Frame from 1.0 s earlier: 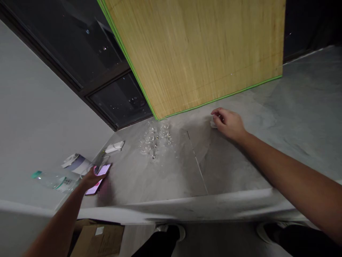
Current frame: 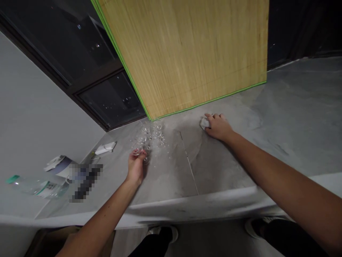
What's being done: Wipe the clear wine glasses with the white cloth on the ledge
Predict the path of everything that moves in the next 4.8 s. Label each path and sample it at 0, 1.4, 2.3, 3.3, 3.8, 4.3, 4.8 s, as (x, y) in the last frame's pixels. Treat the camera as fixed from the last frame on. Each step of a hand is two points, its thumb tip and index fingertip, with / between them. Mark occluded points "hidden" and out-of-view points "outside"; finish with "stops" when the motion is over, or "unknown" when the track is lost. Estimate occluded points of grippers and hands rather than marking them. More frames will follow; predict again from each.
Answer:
white cloth: (205, 124) (178, 124) (196, 113) (191, 120) (191, 121) (188, 123) (189, 127)
clear wine glass: (137, 148) (178, 126) (184, 124) (188, 118) (188, 118) (186, 119) (183, 124)
left hand: (146, 153)/(139, 149) (185, 127)/(181, 125) (185, 128)/(181, 122) (152, 163)/(152, 158) unknown
right hand: (206, 127)/(206, 115) (182, 131)/(172, 121) (194, 114)/(199, 105) (187, 125)/(191, 114) (188, 124)/(191, 113) (186, 125)/(188, 114) (182, 124)/(187, 116)

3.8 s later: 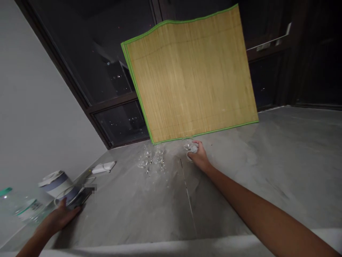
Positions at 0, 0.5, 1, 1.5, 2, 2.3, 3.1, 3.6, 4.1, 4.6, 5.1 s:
white cloth: (192, 150) (189, 152) (190, 156) (191, 150) (189, 157) (195, 156) (194, 157) (186, 159) (193, 139) (193, 151) (193, 151)
clear wine glass: (190, 146) (187, 147) (185, 151) (174, 151) (182, 153) (186, 152) (187, 154) (185, 156) (186, 150) (182, 149) (188, 148)
right hand: (189, 153)/(192, 142) (187, 153)/(190, 143) (183, 153)/(188, 145) (190, 150)/(196, 138) (189, 161)/(191, 145) (194, 160)/(198, 144) (195, 160)/(198, 145) (190, 167)/(181, 155) (194, 143)/(192, 132) (188, 151)/(193, 142) (188, 156)/(192, 144)

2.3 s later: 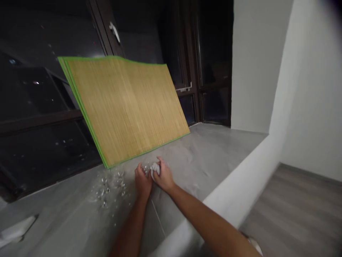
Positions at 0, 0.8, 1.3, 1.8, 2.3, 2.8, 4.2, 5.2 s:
white cloth: (155, 169) (155, 171) (148, 175) (152, 155) (153, 166) (153, 166) (167, 155) (159, 166)
clear wine glass: (147, 169) (148, 171) (147, 173) (147, 167) (143, 167) (149, 165) (159, 156) (159, 156)
clear wine glass: (121, 185) (121, 185) (121, 185) (121, 185) (121, 185) (121, 185) (118, 181) (141, 172)
left hand: (148, 171)/(141, 164) (150, 173)/(143, 164) (148, 173)/(144, 166) (148, 171)/(143, 164) (146, 166)/(140, 164) (149, 165)/(146, 162) (126, 175)/(113, 181) unknown
right hand: (155, 173)/(157, 158) (155, 173)/(156, 159) (152, 181)/(143, 172) (153, 159)/(150, 149) (149, 167)/(152, 158) (150, 171)/(152, 160) (167, 155)/(171, 149) unknown

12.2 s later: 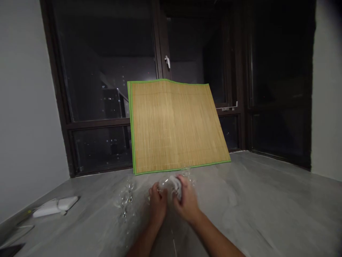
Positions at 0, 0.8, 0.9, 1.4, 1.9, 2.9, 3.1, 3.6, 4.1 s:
white cloth: (176, 186) (181, 181) (183, 181) (173, 192) (176, 186) (181, 183) (182, 180) (180, 182) (186, 182)
clear wine glass: hidden (169, 191) (171, 188) (169, 192) (171, 191) (172, 188) (170, 189) (162, 186) (173, 184)
right hand: (177, 191)/(178, 174) (183, 183)/(183, 173) (183, 181)/(185, 172) (172, 198)/(172, 175) (175, 189)/(177, 171) (180, 187)/(181, 173) (183, 183)/(185, 171) stops

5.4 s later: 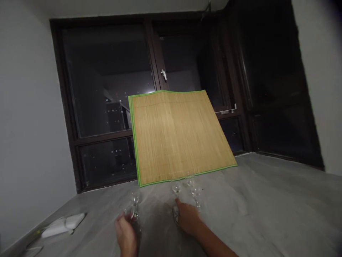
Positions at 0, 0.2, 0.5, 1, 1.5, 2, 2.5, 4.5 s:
white cloth: (176, 213) (180, 211) (182, 207) (177, 210) (186, 198) (176, 203) (179, 204) (179, 209)
clear wine glass: hidden hidden (163, 203) (165, 206) (170, 206) (171, 204) (172, 202) (182, 193)
right hand: (184, 215)/(177, 200) (184, 212)/(180, 200) (189, 212)/(182, 198) (180, 217)/(172, 197) (187, 202)/(184, 186) (173, 211)/(176, 188) (176, 216)/(177, 196) (182, 218)/(179, 205)

